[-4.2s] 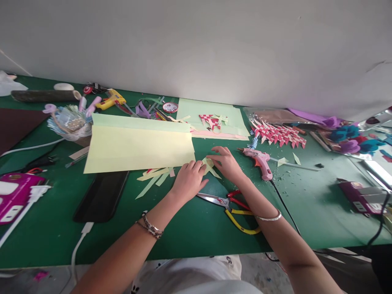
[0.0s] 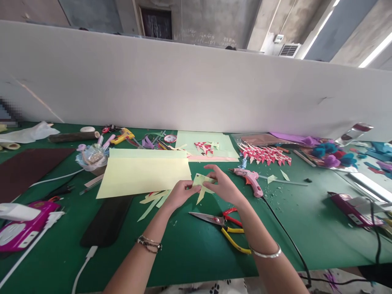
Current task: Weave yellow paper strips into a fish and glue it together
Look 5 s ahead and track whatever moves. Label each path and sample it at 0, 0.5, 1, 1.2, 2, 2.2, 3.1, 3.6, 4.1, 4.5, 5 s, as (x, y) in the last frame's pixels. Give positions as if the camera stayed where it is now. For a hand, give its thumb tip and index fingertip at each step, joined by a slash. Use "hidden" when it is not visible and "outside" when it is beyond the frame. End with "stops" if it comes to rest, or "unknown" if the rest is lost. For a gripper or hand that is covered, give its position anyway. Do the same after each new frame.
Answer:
pale yellow woven paper fish: (200, 181) (196, 183) (190, 175) (188, 173) (188, 171) (189, 172) stops
pink hot glue gun: (250, 177) (250, 177) (249, 176) (249, 176) (228, 165) (225, 169) (223, 170) (223, 170) (225, 168) stops
left hand: (202, 184)/(199, 193) (200, 184)/(195, 194) (194, 177)/(192, 189) (193, 176)/(193, 186) (190, 173)/(187, 184) (192, 174)/(190, 185) (192, 175)/(190, 187) (192, 176)/(190, 187) (193, 177)/(191, 188) (193, 177)/(192, 190) (194, 179)/(196, 188)
right hand: (205, 183)/(204, 171) (202, 181)/(204, 184) (250, 186)/(258, 186) (252, 185)/(255, 185) (225, 181)/(231, 178) (222, 184)/(228, 178) (224, 186)/(227, 178) (225, 185)/(228, 177) (227, 184)/(229, 176) (226, 183)/(231, 176) (226, 183)/(234, 178)

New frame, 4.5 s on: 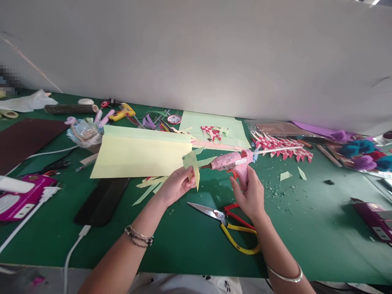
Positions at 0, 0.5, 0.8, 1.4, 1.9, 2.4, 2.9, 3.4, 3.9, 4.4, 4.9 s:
pale yellow woven paper fish: (191, 162) (192, 163) (192, 163) (192, 164) (191, 164) (192, 163) (192, 164) (187, 159) (188, 162) (180, 158) (180, 154)
pink hot glue gun: (235, 162) (237, 162) (238, 163) (240, 162) (242, 162) (244, 161) (248, 161) (258, 172) (271, 176) stops
left hand: (193, 167)/(192, 182) (194, 169)/(196, 180) (194, 170)/(199, 180) (196, 172)/(200, 180) (195, 171)/(200, 180) (196, 171)/(200, 180) (195, 172)/(199, 179) (192, 168)/(195, 174) (190, 168)/(187, 177) (181, 164)/(178, 174) (184, 162)/(184, 169)
right hand: (232, 178)/(239, 170) (232, 178)/(242, 172) (234, 178)/(244, 173) (237, 177)/(245, 173) (238, 177)/(247, 172) (239, 176)/(249, 172) (241, 175)/(251, 170) (253, 177)/(262, 182) (230, 137)/(228, 139) (218, 132)/(220, 128) (225, 127)/(225, 129)

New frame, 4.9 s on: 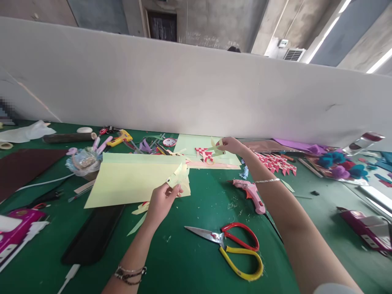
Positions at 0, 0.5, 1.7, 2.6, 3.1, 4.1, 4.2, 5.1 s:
pale yellow woven paper fish: (177, 176) (179, 178) (174, 172) (178, 176) (184, 181) (190, 186) stops
red checkered woven paper fish: (202, 152) (202, 152) (200, 147) (230, 170) (222, 187) (215, 192) stops
red checkered woven paper fish: (208, 155) (208, 155) (205, 159) (206, 206) stops
left hand: (181, 185)/(181, 191) (182, 187)/(182, 193) (177, 182)/(176, 186) (182, 184)/(181, 188) (188, 189)/(188, 192) (195, 193)/(193, 198) (196, 193)/(193, 198) (197, 195)/(193, 201)
right hand: (217, 149)/(218, 150) (221, 142)/(223, 141) (202, 148)/(204, 146) (234, 178)/(236, 173) (229, 189)/(233, 177) (219, 193)/(219, 196) (219, 193)/(218, 196) (214, 196)/(216, 203)

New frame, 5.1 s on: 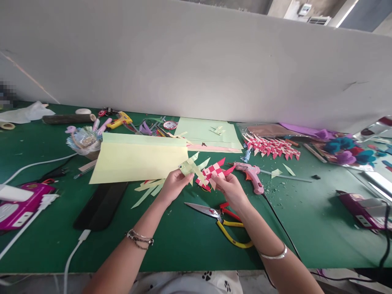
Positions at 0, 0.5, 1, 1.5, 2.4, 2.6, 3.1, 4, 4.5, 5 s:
pale yellow woven paper fish: (189, 167) (190, 167) (190, 168) (188, 169) (189, 171) (189, 171) (189, 172) (189, 173) (184, 186) (185, 179)
red checkered woven paper fish: (213, 173) (212, 173) (211, 173) (211, 174) (212, 176) (213, 176) (212, 177) (212, 177) (210, 193) (210, 191)
left hand: (195, 174)/(191, 180) (196, 174)/(194, 177) (196, 174)/(195, 173) (195, 172)/(194, 175) (197, 175)/(193, 180) (197, 175)/(193, 180) (198, 175)/(194, 180) (197, 175)/(196, 178) (196, 183)/(194, 183) (194, 179)/(192, 164)
right hand: (212, 175)/(213, 182) (213, 173)/(218, 186) (212, 175)/(218, 188) (210, 175)/(214, 188) (209, 178)/(207, 183) (210, 178)/(207, 184) (209, 178)/(210, 188) (209, 179)/(212, 189) (214, 186)/(207, 189) (215, 184)/(206, 186)

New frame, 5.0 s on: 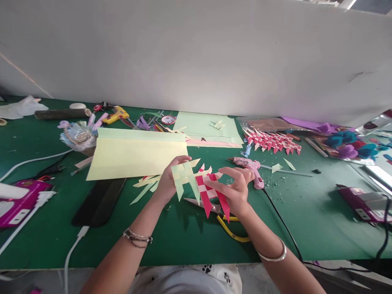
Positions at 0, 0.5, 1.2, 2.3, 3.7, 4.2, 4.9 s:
pale yellow woven paper fish: (183, 175) (186, 172) (185, 168) (184, 169) (161, 182) (178, 184) (185, 179)
red checkered woven paper fish: (209, 187) (214, 177) (211, 174) (210, 173) (179, 199) (190, 209) (195, 202)
left hand: (193, 175)/(190, 160) (195, 173)/(190, 173) (192, 171)/(183, 180) (193, 171)/(189, 175) (166, 183)/(168, 182) (185, 190)/(182, 189) (186, 202)/(185, 204)
right hand: (214, 180)/(205, 182) (210, 178)/(207, 181) (207, 177)/(202, 177) (207, 177)/(202, 179) (221, 195)/(216, 194) (196, 194)/(198, 206) (202, 192)/(207, 204)

